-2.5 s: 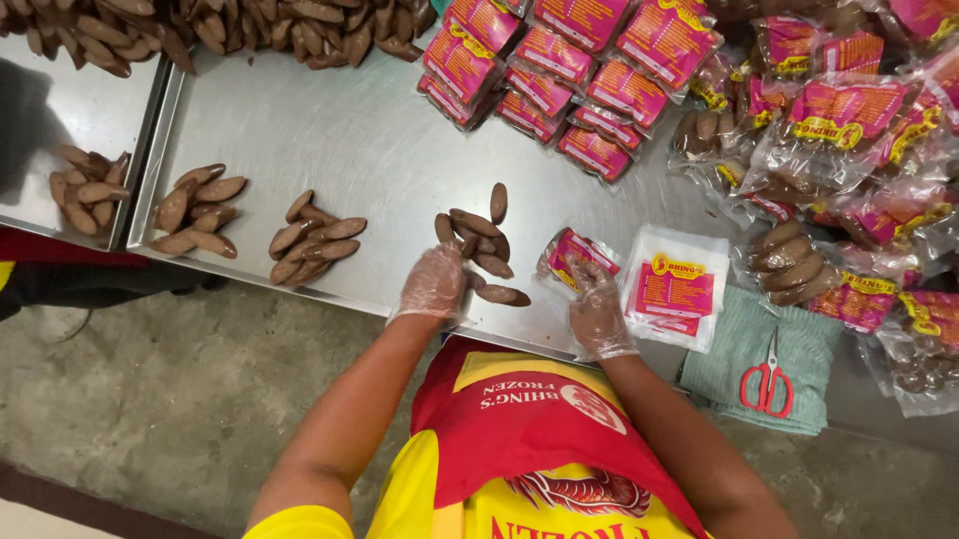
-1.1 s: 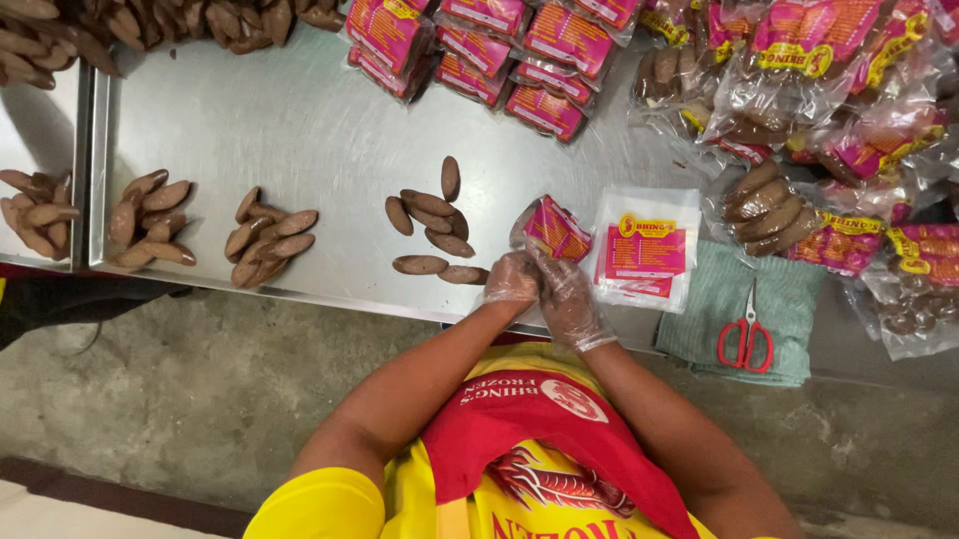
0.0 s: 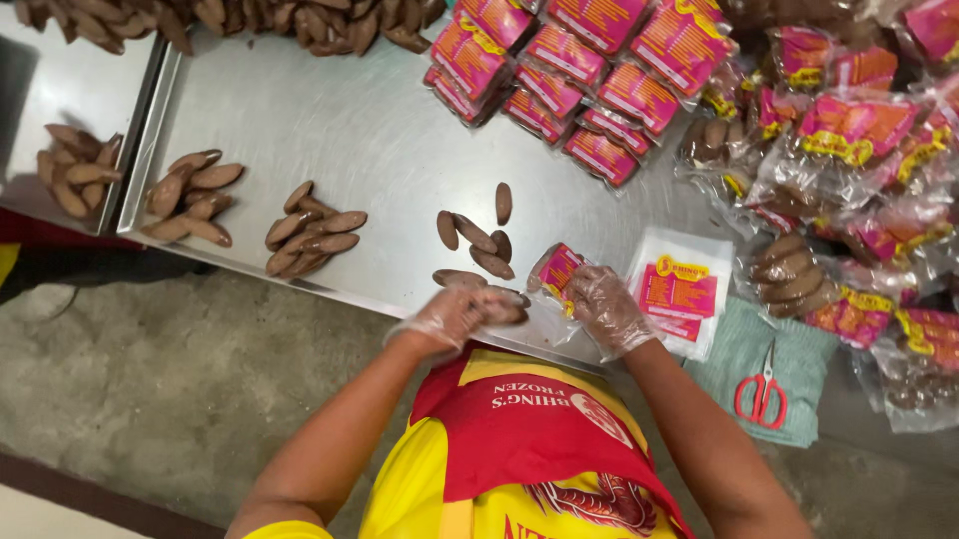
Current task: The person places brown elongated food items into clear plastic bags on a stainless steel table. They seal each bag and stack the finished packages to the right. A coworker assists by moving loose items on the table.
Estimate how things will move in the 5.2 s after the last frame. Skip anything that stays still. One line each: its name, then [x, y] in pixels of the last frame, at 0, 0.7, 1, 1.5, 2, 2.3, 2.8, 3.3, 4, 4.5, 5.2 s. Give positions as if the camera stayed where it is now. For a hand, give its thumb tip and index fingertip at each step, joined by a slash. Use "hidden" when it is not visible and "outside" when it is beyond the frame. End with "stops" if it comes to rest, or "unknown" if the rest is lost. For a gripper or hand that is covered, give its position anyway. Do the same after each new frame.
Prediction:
clear plastic bag with pink label: [559, 279] [564, 265] [568, 266] [562, 274] [565, 264] [563, 267] [553, 266] [567, 273] [560, 259] stops
brown sausage piece: [503, 202] [503, 202] [503, 202] [503, 202] [503, 202] [503, 202] [503, 202] [509, 223] hidden hidden hidden
dark brown sausage piece: [501, 246] [501, 246] [501, 246] [501, 246] [501, 246] [501, 246] [501, 246] [501, 246] [501, 246] [501, 246] [515, 226]
left hand: [509, 313]/[525, 302] [537, 305]/[533, 297] [543, 292]/[548, 289] [530, 302]/[527, 302] [519, 275]/[527, 266] [536, 282]/[541, 268] [461, 210]/[454, 214] [510, 222]/[502, 223] [539, 286]/[543, 279] [434, 246]/[442, 226] [522, 254]/[511, 224]
right hand: [576, 301]/[569, 292] [540, 291]/[514, 283] [538, 296]/[517, 281] [588, 237]/[565, 218] [523, 278]/[512, 249] [530, 275]/[520, 255] [522, 289]/[536, 257] [551, 310]/[556, 279] [542, 298]/[542, 281] [541, 295]/[547, 257] [539, 292]/[536, 263]

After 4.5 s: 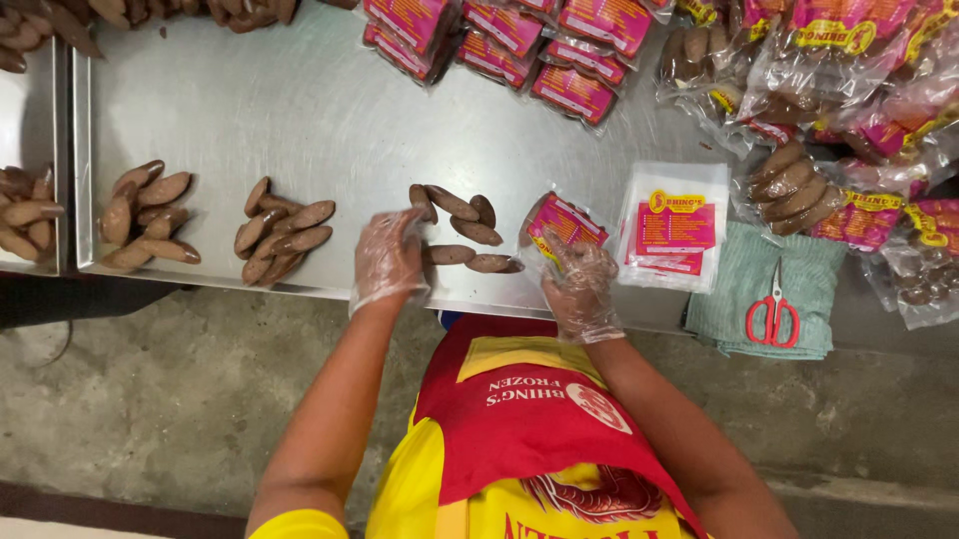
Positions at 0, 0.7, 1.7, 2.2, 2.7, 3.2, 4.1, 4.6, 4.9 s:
dark brown sausage piece: [482, 211] [507, 202] hidden hidden hidden hidden hidden hidden hidden
brown sausage piece: [493, 264] [493, 264] [493, 264] [493, 264] [493, 264] [493, 264] [512, 273] [521, 303] [545, 292]
left hand: [421, 241]/[428, 217] [519, 233]/[502, 200] [523, 292]/[517, 268] [495, 254]/[502, 245] [417, 217]/[409, 206] [538, 284]/[526, 285] [494, 279]/[495, 262] [493, 317]/[502, 322] [531, 310]/[542, 311]
right hand: [545, 273]/[546, 233] [543, 269]/[535, 238] [544, 272]/[534, 246] [545, 277]/[533, 247] [563, 281]/[583, 236] [562, 287]/[570, 281] [566, 292]/[571, 257] [558, 283]/[556, 256] [562, 286]/[559, 260]

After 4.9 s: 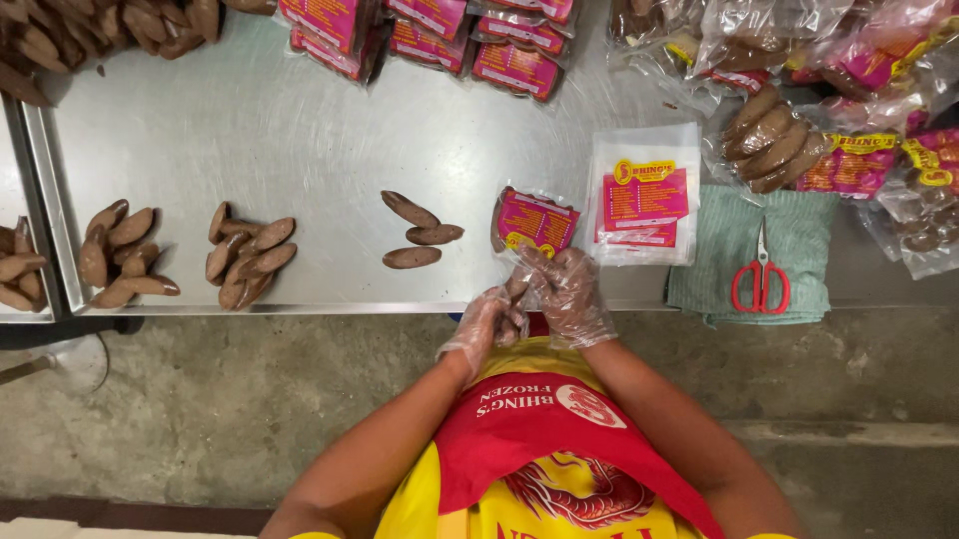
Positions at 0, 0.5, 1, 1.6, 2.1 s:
brown sausage piece: [412, 258] [412, 258] [421, 304] [507, 291] hidden
left hand: [508, 300]/[519, 299] [525, 262]/[533, 274] [398, 297]/[405, 285] [510, 299]/[512, 292] [492, 281]/[492, 281]
right hand: [533, 272]/[524, 247] [533, 269]/[539, 254] [542, 288]/[543, 236] [526, 281]/[522, 262] [530, 286]/[523, 263]

